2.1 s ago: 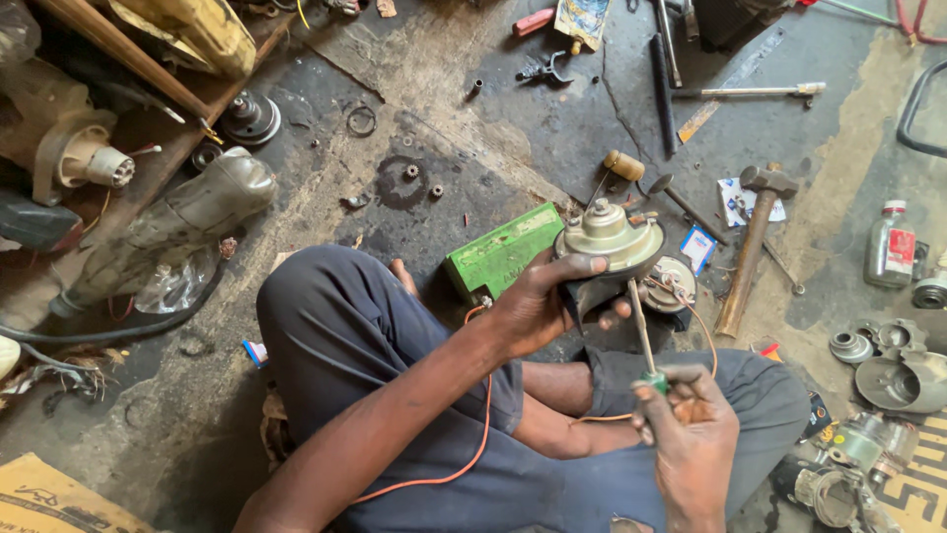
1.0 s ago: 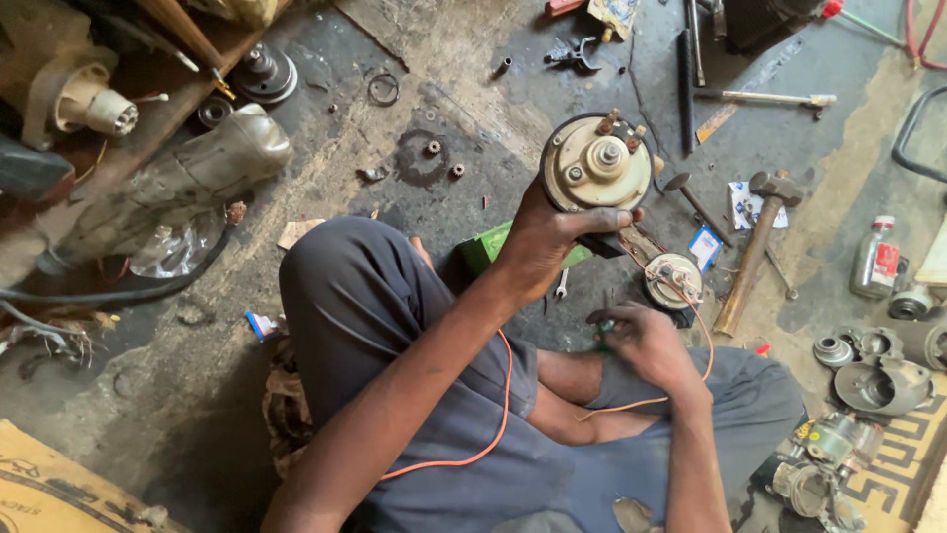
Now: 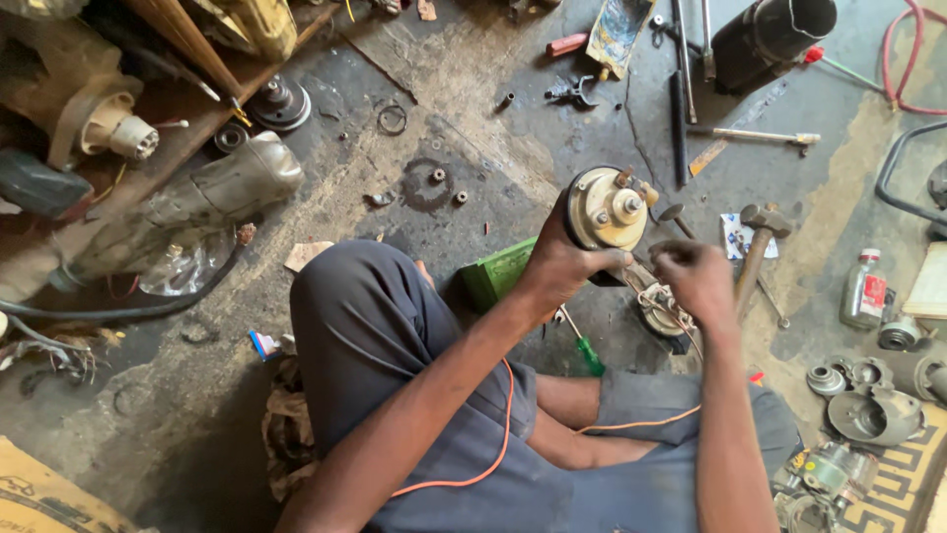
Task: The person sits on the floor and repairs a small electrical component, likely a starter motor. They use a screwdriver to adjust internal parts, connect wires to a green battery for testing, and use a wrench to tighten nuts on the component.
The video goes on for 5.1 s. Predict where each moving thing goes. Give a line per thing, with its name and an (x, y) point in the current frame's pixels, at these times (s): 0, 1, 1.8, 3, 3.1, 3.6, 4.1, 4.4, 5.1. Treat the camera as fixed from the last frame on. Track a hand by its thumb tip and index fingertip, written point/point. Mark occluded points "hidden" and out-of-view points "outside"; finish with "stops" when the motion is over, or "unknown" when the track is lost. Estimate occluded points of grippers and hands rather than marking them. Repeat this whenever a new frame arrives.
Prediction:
round black and brass electric horn: (607, 213) (623, 241) (609, 249) (616, 255) (618, 258) (623, 258) (628, 259) (630, 261) (631, 268)
left hand: (629, 259)/(620, 187) (629, 281)/(631, 214) (616, 286)/(624, 231) (618, 287)/(639, 266) (620, 289)/(643, 265) (627, 289)/(644, 253) (633, 298)/(648, 256) (633, 305)/(650, 258) (635, 313)/(650, 263)
right hand: (655, 249)/(655, 245) (668, 272)/(665, 259) (652, 278)/(658, 266) (664, 288)/(659, 272) (666, 291)/(663, 274) (676, 299)/(674, 280) (670, 303)/(672, 289) (683, 299)/(687, 283) (671, 307)/(672, 293)

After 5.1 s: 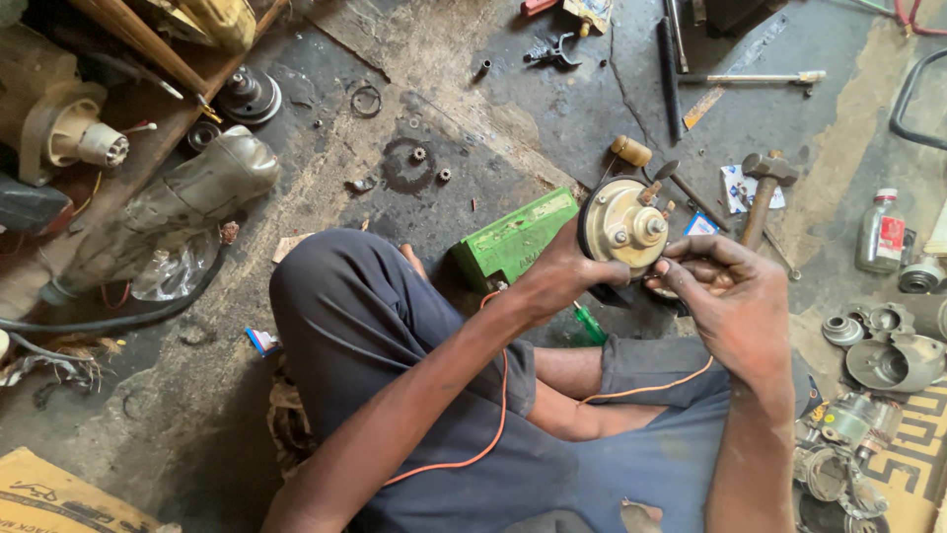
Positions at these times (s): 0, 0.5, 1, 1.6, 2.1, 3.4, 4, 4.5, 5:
round black and brass electric horn: (623, 230) (620, 232) (618, 232) (601, 225) (585, 205) (481, 191) (547, 243) (554, 252) (561, 247)
small steel open-ended wrench: hidden hidden hidden hidden hidden (549, 253) (679, 213) (615, 209) (622, 204)
left hand: (630, 276)/(643, 222) (623, 276)/(640, 221) (617, 273)/(636, 220) (606, 262)/(623, 221) (591, 249)/(584, 185) (494, 230)/(463, 149) (538, 278)/(546, 217) (558, 279)/(557, 220) (570, 273)/(566, 203)
right hand: (667, 266)/(668, 251) (667, 268)/(668, 254) (665, 273)/(670, 248) (651, 257)/(649, 242) (626, 235)/(615, 236) (547, 272)/(559, 263) (673, 232)/(702, 206) (626, 220)/(642, 186) (632, 211)/(650, 181)

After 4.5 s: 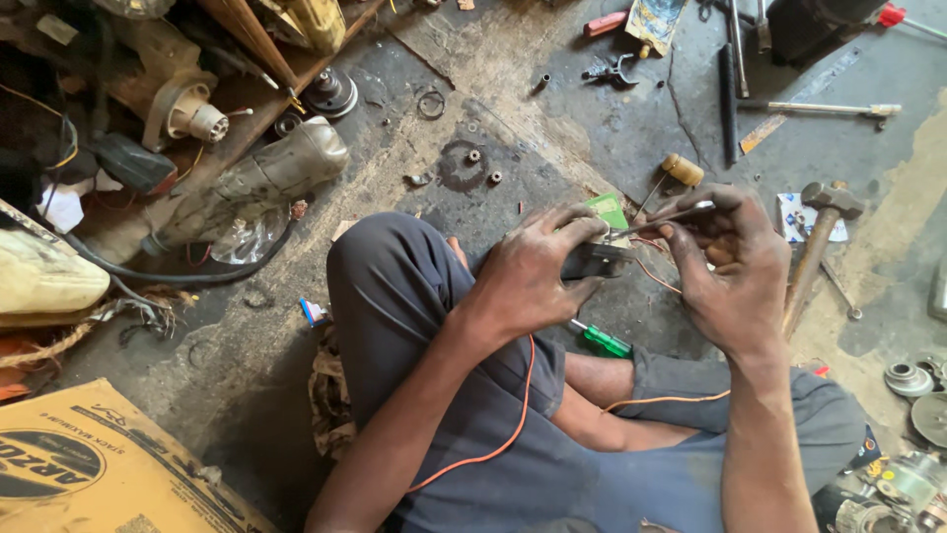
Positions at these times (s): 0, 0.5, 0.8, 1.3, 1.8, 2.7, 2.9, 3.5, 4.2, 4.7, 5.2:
round black and brass electric horn: (596, 256) (603, 252) (605, 256) (604, 254) (607, 255) (612, 258) (610, 257) (603, 255) (605, 268) (613, 264) (616, 263)
small steel open-ended wrench: (661, 219) (668, 215) (666, 215) (665, 201) (663, 214) (684, 220) (685, 217) (676, 217) (681, 220) (685, 222) (691, 215)
left hand: (598, 283)/(602, 226) (610, 278)/(613, 209) (615, 282)/(620, 224) (614, 277)/(618, 222) (619, 277)/(624, 226) (623, 277)/(628, 223) (621, 278)/(629, 225) (607, 279)/(616, 226) (616, 286)/(623, 232) (623, 285)/(633, 231) (622, 284)/(638, 228)
right hand: (672, 231)/(690, 198) (678, 223)/(700, 194) (675, 224)/(688, 193) (679, 211)/(689, 178) (675, 228)/(683, 186) (689, 230)/(694, 197) (690, 226)/(694, 197) (681, 222)/(701, 210) (659, 249)/(648, 197) (695, 231)/(695, 211) (708, 222)/(701, 193)

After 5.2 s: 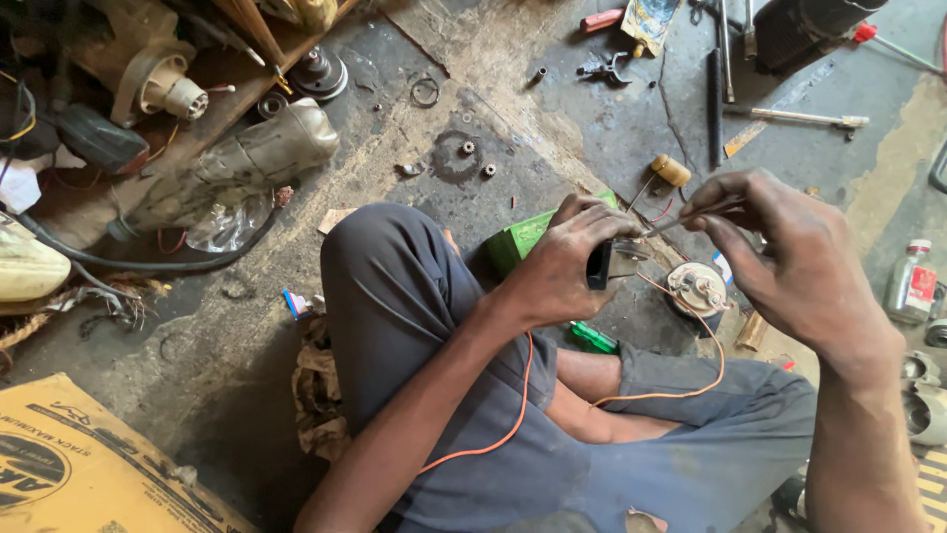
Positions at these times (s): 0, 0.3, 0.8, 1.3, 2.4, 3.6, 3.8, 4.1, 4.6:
round black and brass electric horn: (611, 261) (612, 260) (611, 256) (607, 256) (581, 216) (597, 236) (600, 239) stops
green-handled screwdriver: (577, 329) (577, 329) (577, 329) (577, 329) (574, 316) (665, 321) stops
small steel open-ended wrench: (690, 216) (677, 218) (697, 227) (688, 229) (629, 147) (657, 176) (662, 179) stops
left hand: (615, 282)/(634, 226) (616, 282)/(633, 229) (620, 275)/(633, 228) (618, 276)/(633, 227) (600, 233)/(590, 196) (611, 249)/(600, 200) (613, 257)/(603, 206) stops
right hand: (707, 223)/(700, 195) (698, 225)/(689, 203) (716, 233)/(721, 219) (702, 240)/(700, 221) (596, 336)/(596, 318) (664, 354)/(685, 332) (676, 361)/(679, 352) (669, 354)/(664, 347) (676, 359)/(670, 348)

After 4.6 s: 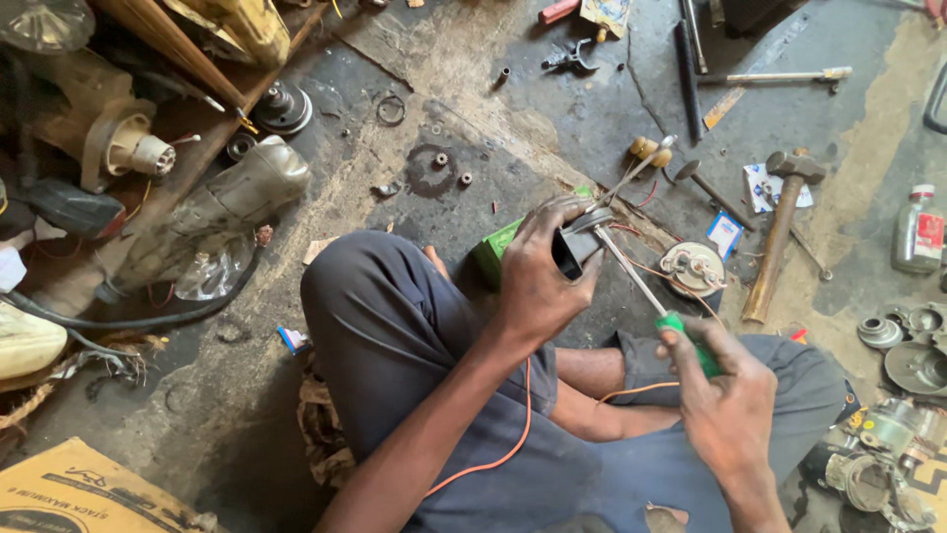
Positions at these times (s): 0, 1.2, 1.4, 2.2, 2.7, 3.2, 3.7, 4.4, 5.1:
round black and brass electric horn: (580, 240) (586, 249) (585, 250) (586, 251) (586, 251) (585, 251) (598, 254) (598, 256) (557, 251)
green-handled screwdriver: (660, 309) (659, 318) (657, 316) (655, 320) (652, 318) (653, 324) (663, 279) (648, 307) (745, 291)
small steel open-ended wrench: (638, 170) (641, 188) (641, 187) (647, 192) (650, 191) (646, 189) (645, 183) (654, 195) (611, 174)
left hand: (598, 253)/(582, 205) (602, 259)/(589, 211) (601, 261)/(588, 213) (603, 263)/(590, 215) (602, 264)/(591, 215) (603, 264)/(596, 215) (621, 269)/(595, 218) (608, 275)/(602, 220) (568, 265)/(560, 222)
right hand: (677, 343)/(672, 333) (669, 352)/(675, 336) (672, 339)/(655, 330) (663, 352)/(656, 332) (657, 350)/(658, 321) (662, 358)/(655, 329) (687, 358)/(685, 305) (659, 368)/(662, 322) (663, 294)/(664, 288)

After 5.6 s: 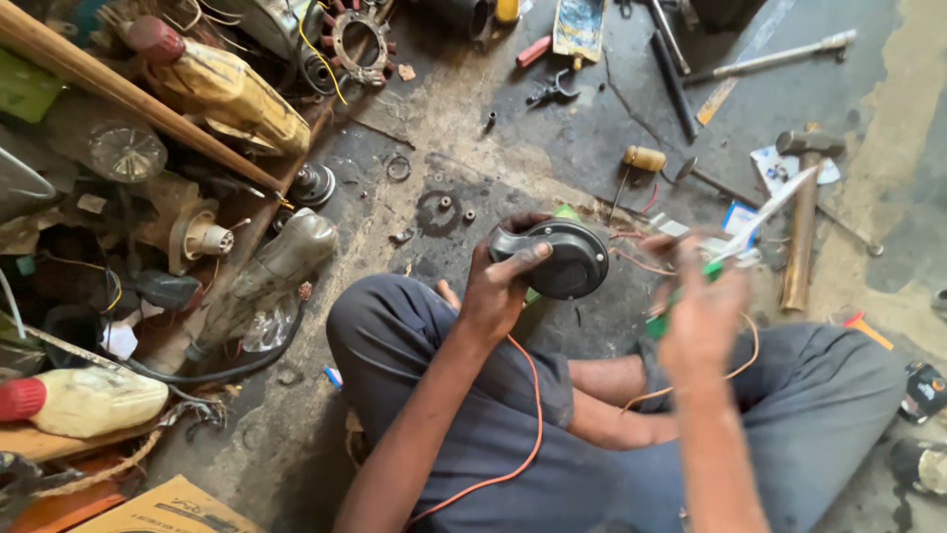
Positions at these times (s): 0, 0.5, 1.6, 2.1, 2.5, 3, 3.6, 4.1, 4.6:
round black and brass electric horn: (558, 259) (610, 269) (583, 269) (583, 272) (586, 268) (572, 249) (578, 252) (582, 256) (583, 260)
green-handled screwdriver: (728, 253) (676, 197) (687, 213) (662, 196) (664, 188) (663, 310) (638, 324) (651, 331) (648, 339)
small steel open-ended wrench: (688, 237) (652, 196) (647, 241) (639, 233) (640, 222) (587, 176) (596, 184) (606, 194) (606, 199)
left hand: (547, 251)/(547, 220) (600, 300)/(570, 225) (586, 276)/(569, 242) (595, 287)/(594, 240) (601, 278)/(593, 240) (587, 246)/(564, 222) (586, 255)/(565, 229) (585, 266)/(572, 235) (587, 270)/(576, 240)
right hand: (687, 237)/(684, 237) (644, 211)/(648, 200) (656, 250)/(644, 235) (643, 243)/(632, 231) (642, 235)/(636, 225) (686, 348)/(676, 307) (649, 344)/(645, 323) (675, 340)/(643, 350) (656, 352)/(651, 348)

